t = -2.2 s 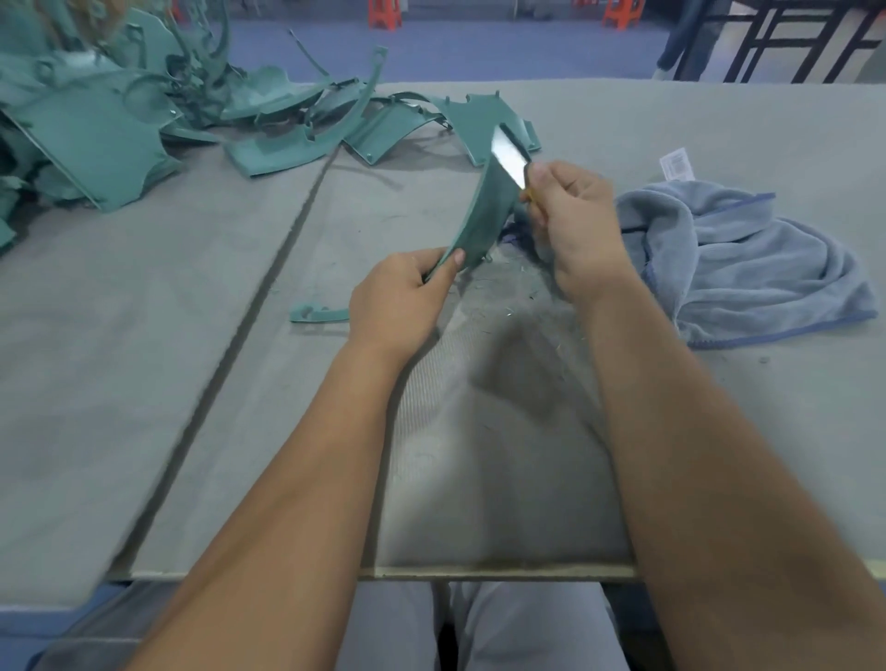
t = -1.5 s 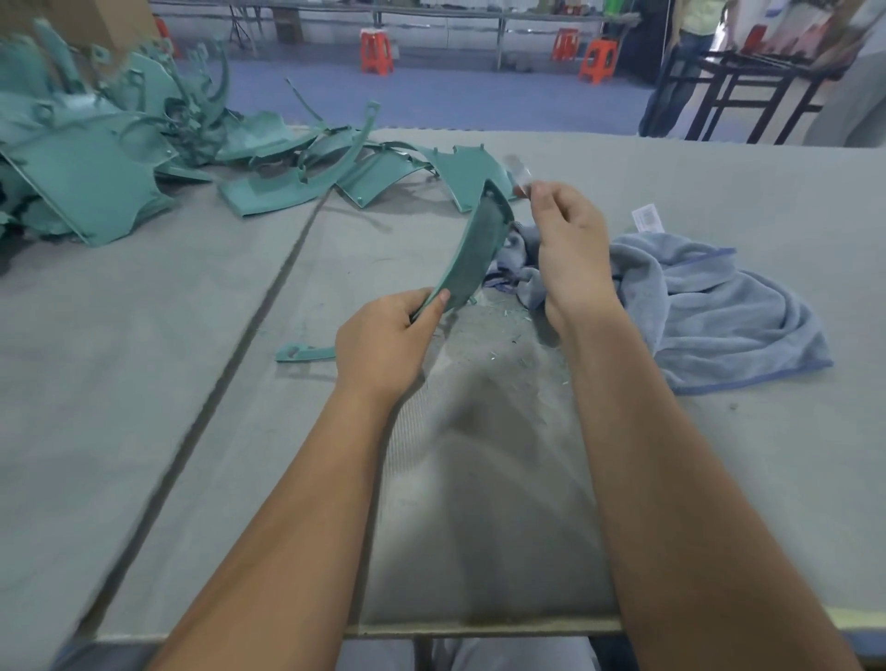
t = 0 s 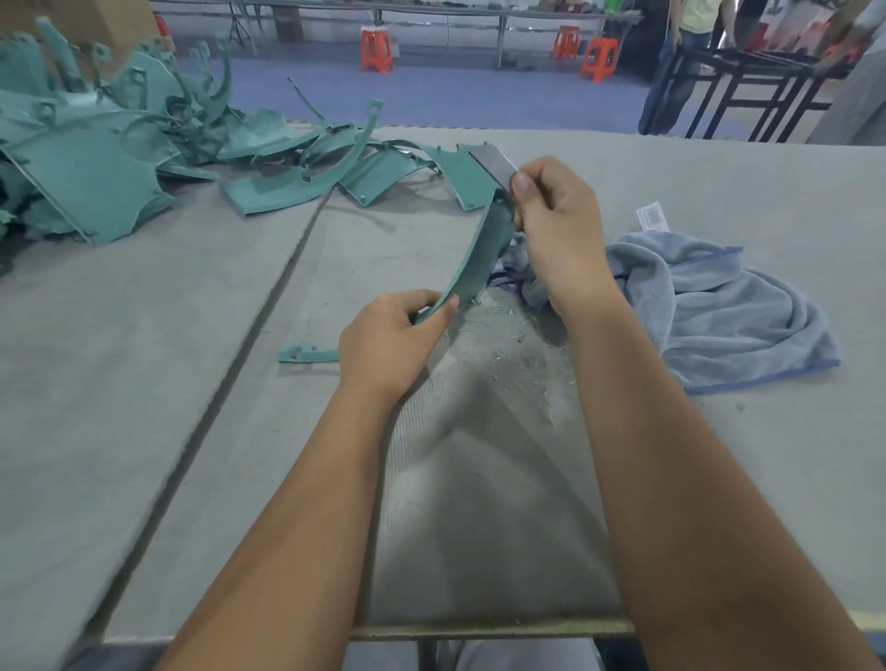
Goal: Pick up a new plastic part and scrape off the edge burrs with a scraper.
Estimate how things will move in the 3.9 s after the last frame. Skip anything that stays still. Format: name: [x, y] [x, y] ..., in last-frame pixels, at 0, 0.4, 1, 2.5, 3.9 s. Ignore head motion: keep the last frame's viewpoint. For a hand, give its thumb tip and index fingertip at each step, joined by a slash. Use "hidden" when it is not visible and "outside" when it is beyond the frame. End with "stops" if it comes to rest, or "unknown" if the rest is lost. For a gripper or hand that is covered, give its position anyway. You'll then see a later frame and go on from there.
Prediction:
green plastic part: [479, 260] [478, 257] [478, 262] [476, 266] [469, 285]
yellow-handled scraper knife: [503, 174] [501, 183] [496, 193] [495, 212] [585, 256]
right hand: [521, 182]/[512, 197] [517, 188]/[508, 205] [511, 202]/[505, 219] [511, 216]/[507, 237] [585, 236]/[574, 259]

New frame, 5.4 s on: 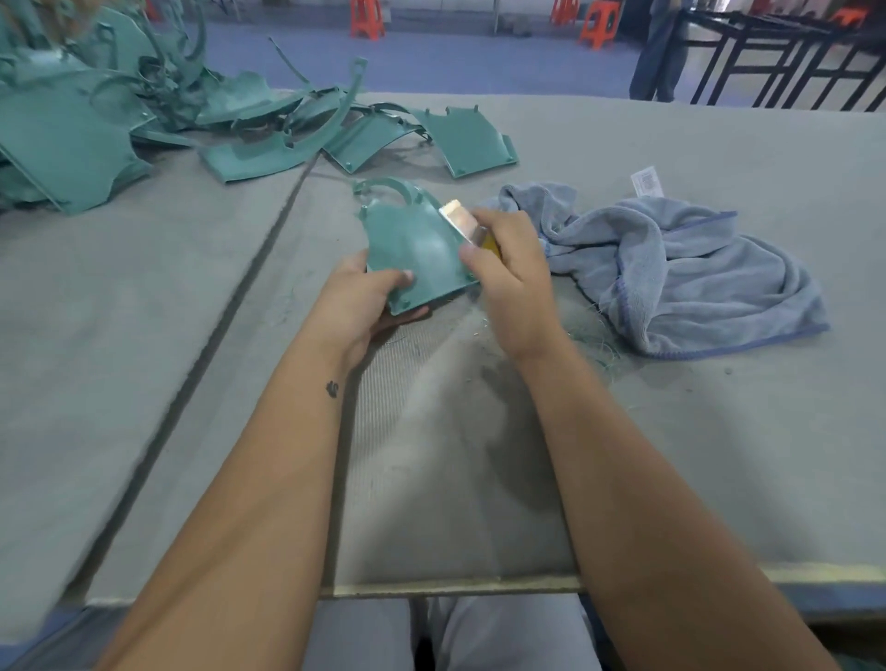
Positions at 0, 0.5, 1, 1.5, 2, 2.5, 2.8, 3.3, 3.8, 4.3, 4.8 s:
green plastic part: [418, 252] [397, 219] [394, 212] [394, 212] [402, 219] [400, 225] [408, 225] stops
yellow-handled scraper knife: [475, 232] [456, 264] [410, 291] [421, 282] [482, 234] [498, 217] [490, 206] [491, 214] [489, 220] [453, 228] [484, 231]
left hand: [411, 273]/[414, 255] [393, 250]/[393, 233] [385, 251]/[391, 234] [387, 254]/[392, 237] [391, 258]/[395, 243] [387, 262]/[384, 243] [386, 261]/[388, 246] [390, 265]/[388, 243] stops
right hand: [461, 249]/[455, 238] [454, 230]/[433, 281] [422, 280]/[434, 304] [431, 271]/[440, 298] [490, 232]/[486, 260] [488, 228]/[486, 252] [491, 220]/[469, 231] [497, 225]/[483, 264] [494, 232]/[484, 271] [458, 238]/[454, 279] [491, 244]/[486, 280]

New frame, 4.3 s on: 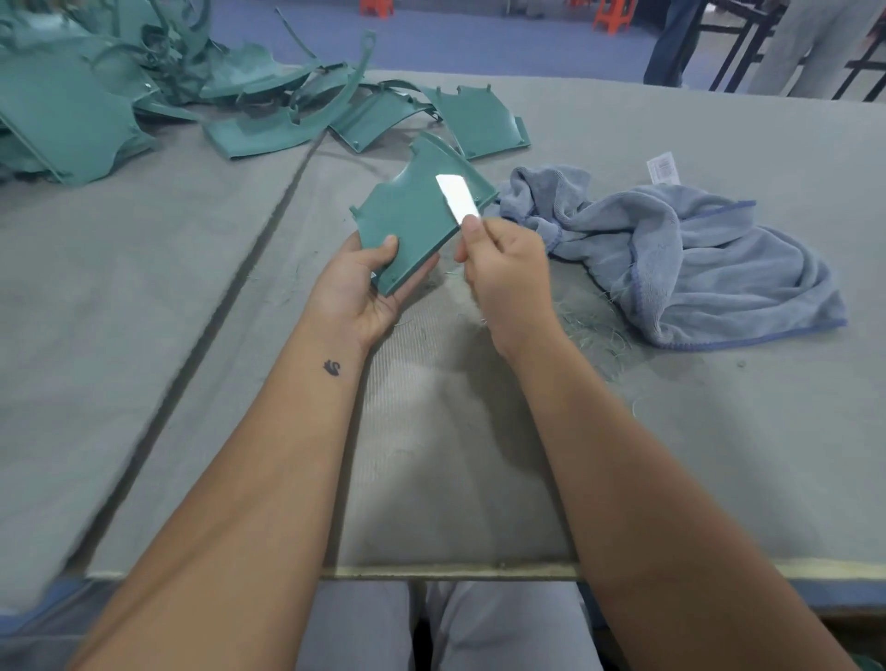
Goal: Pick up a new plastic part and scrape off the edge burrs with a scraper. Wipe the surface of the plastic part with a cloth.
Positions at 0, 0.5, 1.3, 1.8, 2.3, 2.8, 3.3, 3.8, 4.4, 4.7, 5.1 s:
green plastic part: [418, 208] [415, 206] [413, 205] [412, 203] [412, 203] [408, 200] [408, 198] [414, 206] [390, 183] [389, 181] [402, 199]
yellow-handled scraper knife: [464, 208] [493, 215] [490, 218] [476, 228] [443, 255] [463, 235] [457, 197] [461, 206] [515, 203] [480, 297] [480, 297]
left hand: [400, 245]/[400, 220] [399, 246]/[397, 218] [396, 243]/[389, 214] [396, 241]/[391, 216] [391, 241]/[387, 214] [390, 239]/[389, 214] [380, 225]/[402, 221] [385, 234]/[402, 229] [365, 221]/[372, 209] [364, 221]/[360, 203] [378, 231]/[372, 206]
right hand: [468, 219]/[463, 261] [502, 227]/[496, 263] [496, 233]/[495, 269] [485, 235]/[486, 275] [449, 260]/[460, 299] [469, 244]/[475, 282] [473, 212]/[435, 230] [468, 210]/[466, 230] [505, 206]/[497, 227] [508, 225]/[504, 223] [559, 188]/[557, 170]

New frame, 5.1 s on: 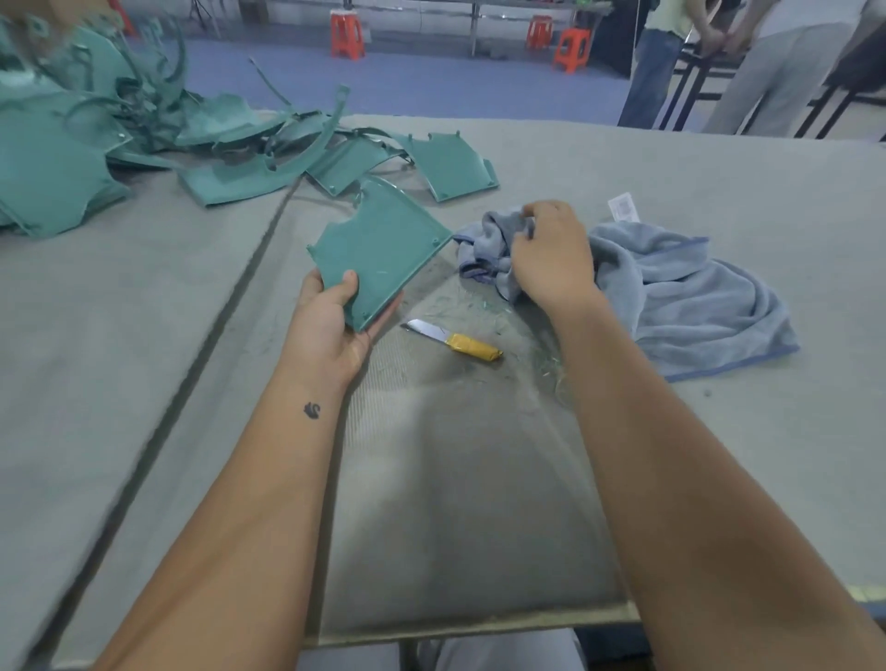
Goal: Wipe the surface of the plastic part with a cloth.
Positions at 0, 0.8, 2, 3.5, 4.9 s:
green plastic part: [378, 246] [374, 248] [389, 252] [399, 291] [376, 349]
blue-grey cloth: [653, 291] [647, 303] [620, 318] [628, 311] [602, 318]
left hand: [355, 277]/[349, 254] [354, 275]/[344, 254] [382, 262]/[398, 251] [373, 272]/[372, 265] [308, 266]/[400, 280]
right hand: [528, 231]/[525, 214] [554, 240]/[548, 260] [451, 248]/[471, 298] [435, 304]/[452, 299] [370, 290]/[383, 308]

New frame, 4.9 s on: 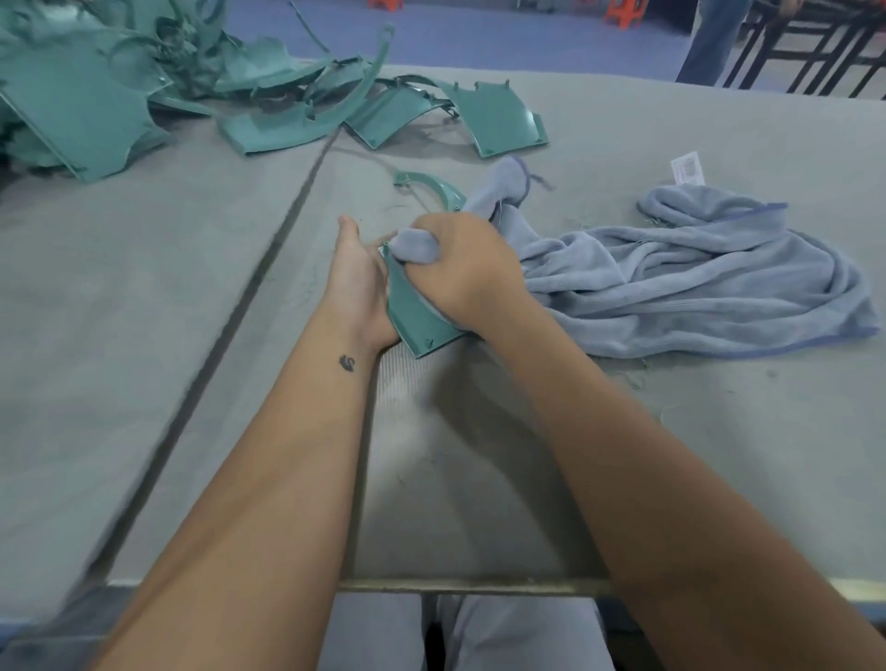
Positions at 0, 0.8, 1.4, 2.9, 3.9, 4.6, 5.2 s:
green plastic part: [415, 307] [434, 281] [429, 252] [421, 286] [436, 255] [439, 261] [429, 246]
blue-grey cloth: [671, 281] [683, 280] [676, 281] [681, 282] [687, 279] [689, 282] [692, 284]
left hand: [349, 217]/[444, 236] [413, 244]/[425, 231] [414, 244]/[424, 231] [411, 245]/[426, 239] [435, 192]/[478, 206] [437, 242]/[429, 173] [424, 241]/[407, 185]
right hand: [413, 244]/[426, 265] [473, 218]/[479, 231] [412, 282]/[453, 293] [429, 242]/[449, 264] [482, 195]/[484, 209] [483, 208]/[483, 197] [477, 232]/[504, 259]

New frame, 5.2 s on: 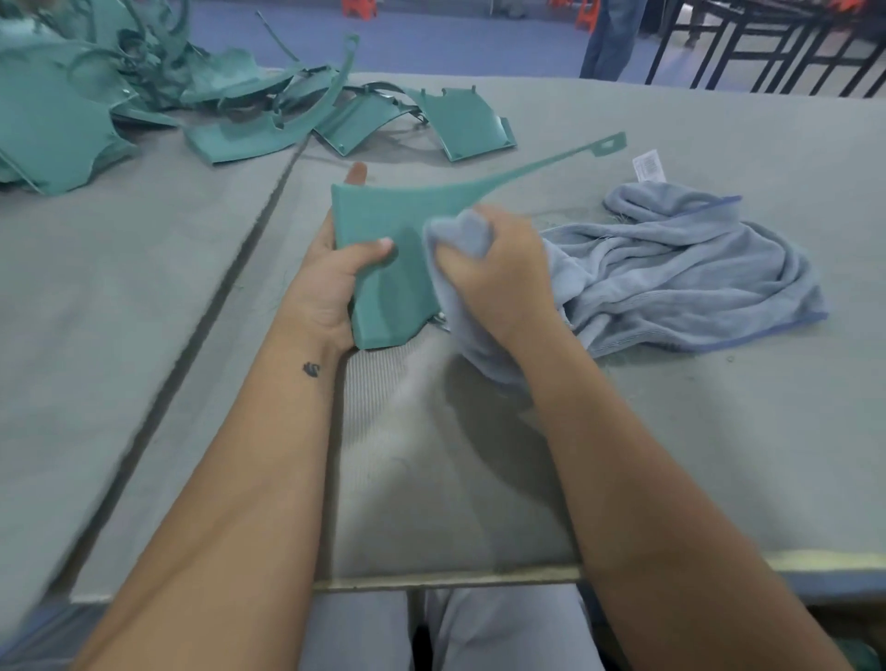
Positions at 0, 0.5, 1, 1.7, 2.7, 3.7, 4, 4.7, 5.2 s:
green plastic part: [399, 249] [385, 308] [401, 246] [384, 253] [393, 255] [377, 232] [329, 212] [356, 193] [316, 159]
blue-grey cloth: [648, 277] [632, 276] [639, 275] [640, 275] [643, 277] [632, 279] [629, 280] [630, 283] [639, 279]
left hand: [392, 244]/[374, 191] [406, 245]/[406, 218] [407, 249]/[385, 172] [353, 233]/[330, 195] [366, 237]/[349, 201] [360, 233]/[362, 224] [277, 222]/[320, 200] [343, 216]/[414, 228] [321, 195]/[308, 168]
right hand: [443, 234]/[469, 259] [363, 183]/[370, 203] [463, 207]/[467, 211] [460, 242]/[469, 256] [466, 259]/[461, 265] [410, 269]/[423, 283] [451, 227]/[465, 259] [376, 272]/[377, 270] [455, 205]/[468, 237]

